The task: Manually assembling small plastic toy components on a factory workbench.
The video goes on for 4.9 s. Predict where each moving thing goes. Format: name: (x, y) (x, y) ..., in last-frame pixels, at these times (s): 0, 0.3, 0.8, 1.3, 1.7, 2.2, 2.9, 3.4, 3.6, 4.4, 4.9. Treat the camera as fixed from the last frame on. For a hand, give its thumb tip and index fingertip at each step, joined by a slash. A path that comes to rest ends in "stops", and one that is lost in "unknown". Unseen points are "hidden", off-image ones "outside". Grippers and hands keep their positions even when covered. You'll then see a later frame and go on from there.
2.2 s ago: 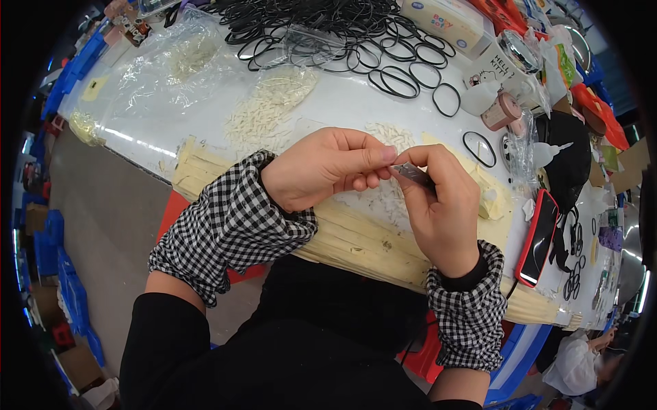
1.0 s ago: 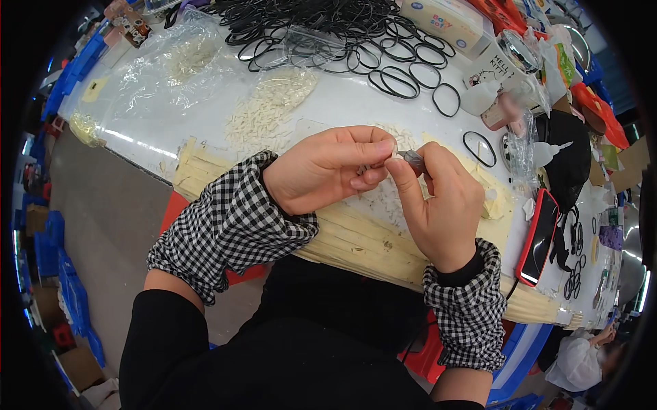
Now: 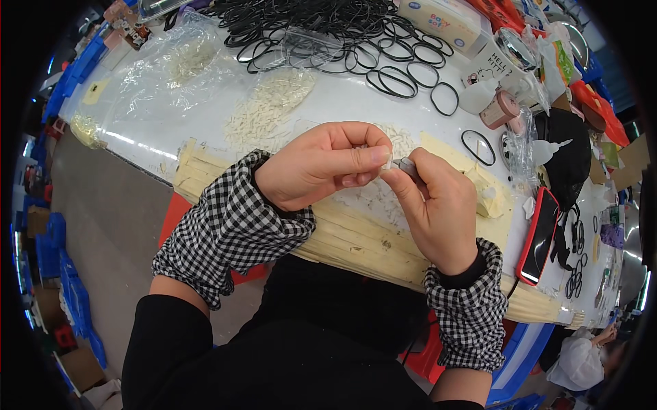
small metal craft knife: (408, 166) (414, 160) (390, 170) (426, 161) (432, 165) (419, 155) (405, 165) (405, 165) (417, 158) (399, 170) (426, 165)
handful of small white plastic parts: (355, 161) (353, 158) (334, 134) (357, 179) (353, 168) (353, 167) (353, 167) (352, 168) (352, 168) (336, 140) (353, 144)
left hand: (382, 152)/(384, 164) (370, 133)/(375, 152) (337, 106)/(348, 112) (387, 154)/(401, 172) (384, 140)/(387, 160) (378, 130)/(386, 152) (385, 139)/(387, 160) (386, 137)/(386, 162) (379, 134)/(382, 154) (349, 111)/(362, 117) (391, 153)/(392, 153)
right hand: (382, 175)/(415, 185) (389, 169)/(417, 176) (388, 179)/(397, 171) (403, 161)/(412, 154) (401, 159)/(411, 153) (385, 167)/(409, 162) (379, 172)/(412, 183) (379, 172)/(414, 185) (387, 165)/(419, 179) (395, 177)/(401, 169) (404, 166)/(409, 160)

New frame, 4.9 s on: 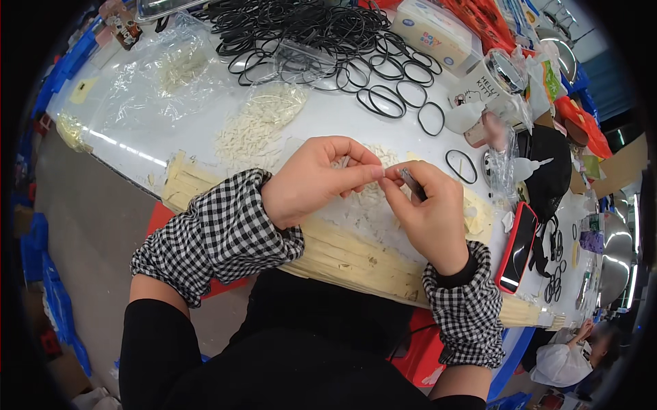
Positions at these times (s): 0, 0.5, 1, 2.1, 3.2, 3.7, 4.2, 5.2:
small metal craft knife: (412, 183) (423, 199) (420, 202) (416, 200) (397, 192) (377, 203) (413, 195) (397, 186)
handful of small white plastic parts: (343, 162) hidden hidden hidden hidden (331, 165) (334, 175) (340, 198)
left hand: (379, 172)/(379, 171) (371, 168)/(377, 179) (373, 178)/(379, 179) (376, 167)/(384, 182) (375, 171)/(379, 190) (332, 139)/(346, 141) (370, 173)/(375, 179) (372, 167)/(374, 184)
right hand: (390, 184)/(396, 178) (395, 197)/(396, 182) (391, 195)/(394, 185) (377, 196)/(395, 175) (370, 199)/(403, 205) (375, 210)/(379, 201) (391, 194)/(394, 181) (374, 192)/(400, 199)

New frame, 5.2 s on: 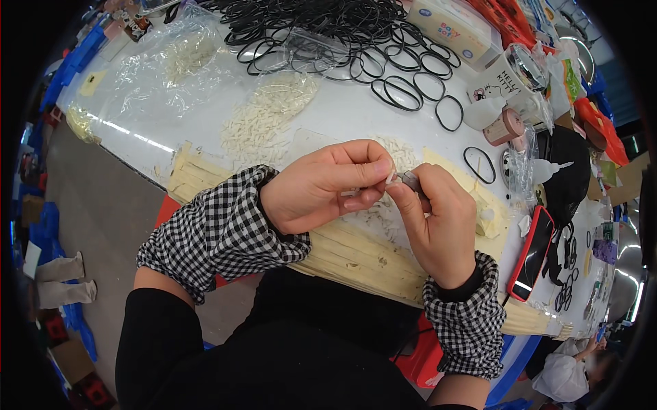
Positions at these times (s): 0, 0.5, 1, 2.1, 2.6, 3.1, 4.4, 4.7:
small metal craft knife: (412, 181) (408, 184) (410, 182) (408, 182) (406, 185) (369, 203) (422, 193) (406, 180)
handful of small white plastic parts: (350, 192) (350, 192) (350, 192) (351, 192) (340, 159) (337, 156) hidden hidden
left hand: (385, 159)/(387, 178) (386, 158)/(386, 175) (385, 158)/(388, 175) (386, 158)/(386, 177) (345, 129)/(358, 138) (352, 125)/(362, 133) (386, 159)/(386, 174) (383, 153)/(389, 175)
right hand: (387, 187)/(415, 195) (387, 189)/(414, 196) (385, 187)/(415, 195) (386, 186)/(413, 195) (387, 194)/(404, 191) (382, 208)/(382, 198) (397, 191)/(407, 184) (380, 188)/(406, 191)

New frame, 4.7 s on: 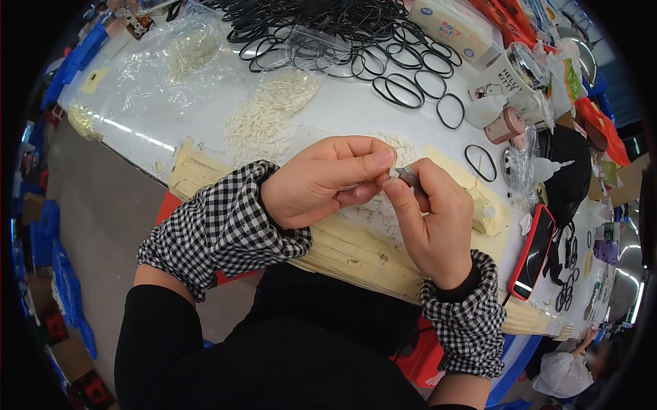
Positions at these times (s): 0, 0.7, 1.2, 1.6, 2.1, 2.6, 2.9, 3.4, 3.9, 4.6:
small metal craft knife: (409, 177) (410, 178) (410, 181) (373, 201) (409, 190) (407, 190) (410, 176) (408, 178) (405, 181) (390, 186)
handful of small white plastic parts: hidden hidden (351, 163) (341, 153) hidden hidden hidden hidden hidden (342, 167)
left hand: (385, 150)/(392, 172) (385, 158)/(389, 179) (370, 138)/(374, 150) (355, 123)/(363, 131) (387, 159)/(389, 175) (385, 154)/(388, 173) (384, 152)/(386, 169) (383, 156)/(385, 171) (383, 155)/(387, 171) (371, 138)/(375, 149)
right hand: (383, 184)/(408, 188) (383, 185)/(412, 197) (380, 192)/(408, 197) (379, 212)/(386, 199) (408, 189)/(409, 172) (389, 185)/(411, 177) (383, 180)/(415, 186) (383, 182)/(416, 192) (383, 184)/(414, 194) (389, 193)/(398, 186)

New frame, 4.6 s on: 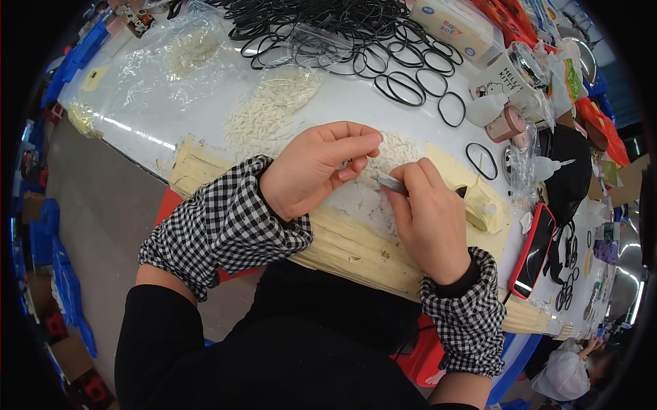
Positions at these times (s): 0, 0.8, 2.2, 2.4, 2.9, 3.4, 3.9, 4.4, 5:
small metal craft knife: (392, 183) (406, 174) (388, 183) (381, 183) (417, 176) (422, 180) (408, 173) (408, 173) (392, 176)
handful of small white plastic parts: (344, 164) (353, 184) (341, 148) (339, 146) (352, 184) hidden hidden hidden (342, 146)
left hand: (374, 135)/(377, 147) (384, 146)/(395, 173) (355, 117)/(360, 124) (352, 118)/(360, 123) (385, 154)/(391, 178) (387, 147)/(387, 166) (385, 147)/(388, 169) unknown
right hand: (391, 190)/(400, 183) (380, 181)/(410, 183) (384, 192)/(395, 184) (386, 194)/(394, 183) (402, 179)/(408, 165) (402, 180)/(411, 170) (383, 179)/(413, 188) (383, 178)/(412, 191) (385, 185)/(398, 180)

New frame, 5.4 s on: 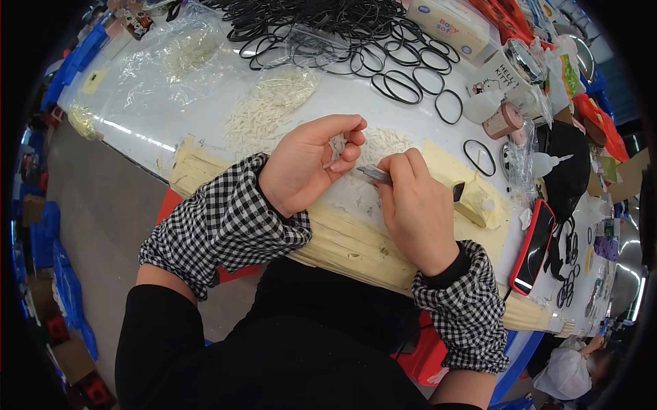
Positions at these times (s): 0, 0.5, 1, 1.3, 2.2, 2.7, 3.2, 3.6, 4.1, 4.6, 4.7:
small metal craft knife: (376, 173) (407, 173) (419, 184) (416, 182) (405, 175) (365, 182) (416, 166) (427, 172) (406, 168) stops
left hand: (353, 119)/(361, 127) (383, 150)/(389, 164) (383, 144)/(392, 162) (381, 139)/(387, 162) (386, 146)/(384, 169) (335, 108)/(347, 119) (386, 149)/(390, 171) (382, 144)/(383, 162) (379, 134)/(384, 156) (382, 141)/(383, 164) (383, 142)/(383, 165)
right hand: (384, 184)/(390, 172) (404, 176)/(407, 159) (399, 175)/(407, 165) (388, 172)/(405, 167) (376, 179)/(409, 190) (368, 191)/(378, 182) (406, 168)/(410, 154) (403, 173)/(407, 157) (377, 172)/(406, 173) (377, 174)/(412, 181) (377, 175)/(412, 182)

